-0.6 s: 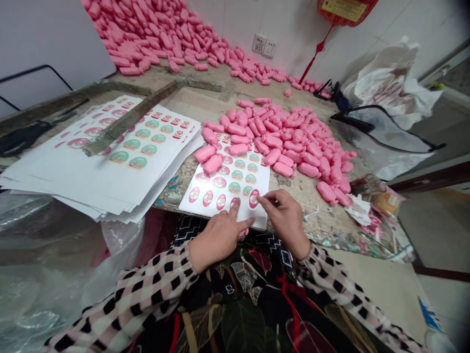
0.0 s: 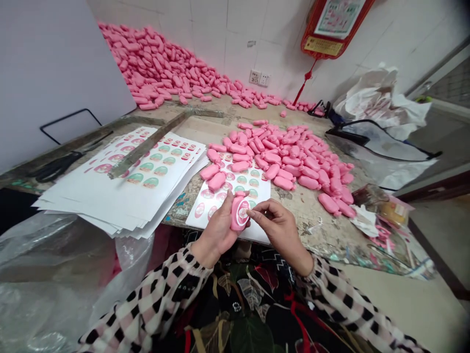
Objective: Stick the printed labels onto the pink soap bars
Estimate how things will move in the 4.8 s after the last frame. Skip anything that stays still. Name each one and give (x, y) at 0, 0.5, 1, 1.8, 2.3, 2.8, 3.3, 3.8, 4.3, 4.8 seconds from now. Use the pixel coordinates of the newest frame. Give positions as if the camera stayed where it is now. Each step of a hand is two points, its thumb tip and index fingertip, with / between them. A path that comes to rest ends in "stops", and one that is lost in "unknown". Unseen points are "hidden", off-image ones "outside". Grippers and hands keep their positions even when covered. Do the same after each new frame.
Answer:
pink soap bar: (239, 213) (239, 215) (240, 216) (243, 218) (172, 234) hidden hidden hidden hidden hidden
pink soap bar: (272, 172) (272, 172) (272, 172) (272, 172) (272, 172) (267, 172) (215, 233) (232, 242) stops
oval pink label: (242, 213) (241, 215) (241, 216) (243, 217) (176, 236) hidden hidden hidden hidden hidden
left hand: (234, 192)/(248, 193) (233, 193)/(248, 194) (235, 194)/(249, 195) (251, 218)/(248, 206) (198, 248)/(194, 217) unknown
right hand: (252, 213)/(253, 216) (250, 216)/(251, 217) (249, 215)/(250, 217) (247, 207)/(251, 214) (265, 189)/(263, 188) (269, 179)/(261, 173) (247, 231)/(238, 220) (248, 218)/(249, 219) (247, 219)/(246, 221) (242, 214)/(246, 218)

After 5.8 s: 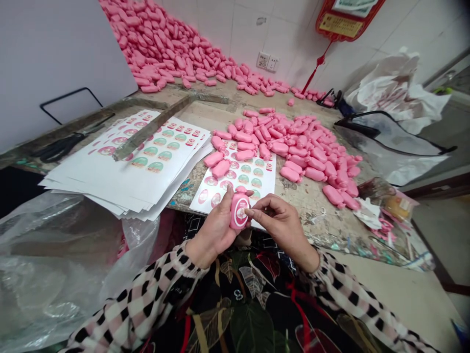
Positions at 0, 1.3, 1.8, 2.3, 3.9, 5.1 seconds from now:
pink soap bar: (245, 155) (245, 155) (245, 155) (245, 155) (240, 153) (225, 224)
right hand: (251, 211)/(254, 214) (252, 211)/(256, 212) (245, 205)/(258, 200) (241, 214)/(253, 202) (246, 160)/(243, 154) (238, 202)/(240, 204)

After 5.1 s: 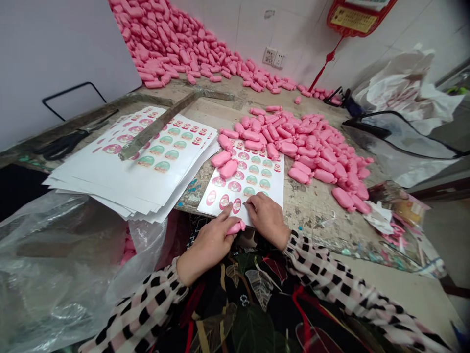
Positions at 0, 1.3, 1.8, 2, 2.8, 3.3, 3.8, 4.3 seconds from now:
pink soap bar: (235, 227) (239, 231) (228, 223) (236, 218) (249, 218) (249, 218) (247, 217) (262, 215)
oval pink label: (236, 205) (240, 207) (257, 199) (248, 208) (249, 217) (248, 217) (247, 216) (259, 213)
left hand: (231, 232)/(242, 224) (232, 235)/(247, 219) (236, 227)/(240, 213) (230, 197)/(246, 199) (241, 197)/(256, 199) (243, 198)/(255, 202) (242, 195)/(256, 202) (270, 212)/(271, 206)
right hand: (248, 204)/(248, 206) (245, 205)/(250, 209) (262, 200)/(267, 204) (261, 210)/(265, 213) (260, 219)/(264, 221) (259, 220)/(263, 220) (259, 215)/(262, 206) (268, 204)/(267, 212)

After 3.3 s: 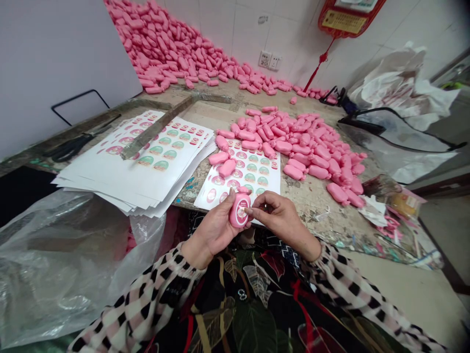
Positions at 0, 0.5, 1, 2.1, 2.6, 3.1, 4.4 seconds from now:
pink soap bar: (239, 209) (238, 207) (249, 204) (238, 217) (82, 233) hidden hidden
pink soap bar: (294, 173) (294, 173) (294, 173) (294, 173) (291, 171) (228, 219) (221, 221)
oval pink label: (241, 210) (239, 208) (251, 205) (241, 214) hidden hidden hidden
left hand: (235, 191)/(246, 195) (233, 188)/(247, 194) (258, 202)/(260, 197) (248, 217)/(250, 205) (104, 227)/(105, 213) (214, 203)/(234, 214) (220, 223)/(228, 209)
right hand: (249, 210)/(254, 212) (249, 206)/(254, 199) (257, 195)/(257, 203) (247, 228)/(247, 215) (293, 176)/(296, 171) (246, 224)/(230, 212) (233, 197)/(235, 198)

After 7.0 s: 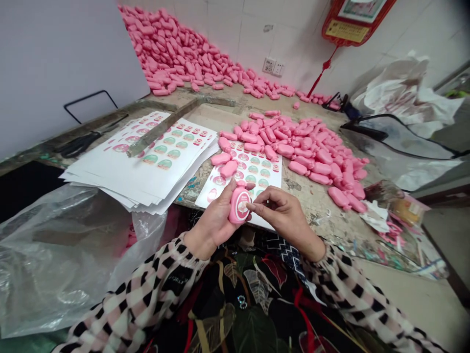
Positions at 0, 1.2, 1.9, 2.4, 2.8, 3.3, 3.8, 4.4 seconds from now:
pink soap bar: (239, 205) (241, 209) (251, 208) (248, 210) (247, 211) (245, 211) stops
oval pink label: (242, 205) (243, 210) (251, 212) (252, 211) (250, 212) (247, 213) stops
left hand: (235, 179)/(252, 186) (241, 184)/(256, 191) (249, 192)/(259, 196) (258, 226)/(257, 196) (261, 224)/(258, 203) (258, 225)/(256, 207) (257, 227)/(256, 206) (255, 227)/(254, 209)

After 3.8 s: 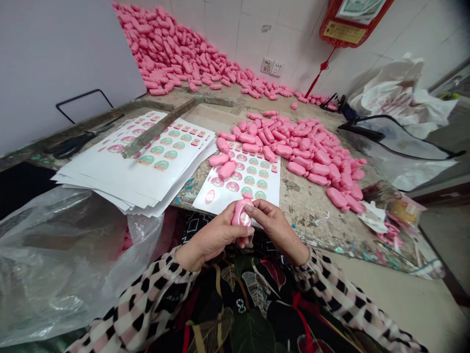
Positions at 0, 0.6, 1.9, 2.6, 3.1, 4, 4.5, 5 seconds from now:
left hand: (255, 230)/(254, 208) (253, 230)/(252, 211) (251, 232)/(249, 214) stops
right hand: (248, 207)/(247, 214) (247, 208)/(248, 217) (245, 211)/(248, 222) (244, 213)/(245, 223) (243, 214)/(245, 225) stops

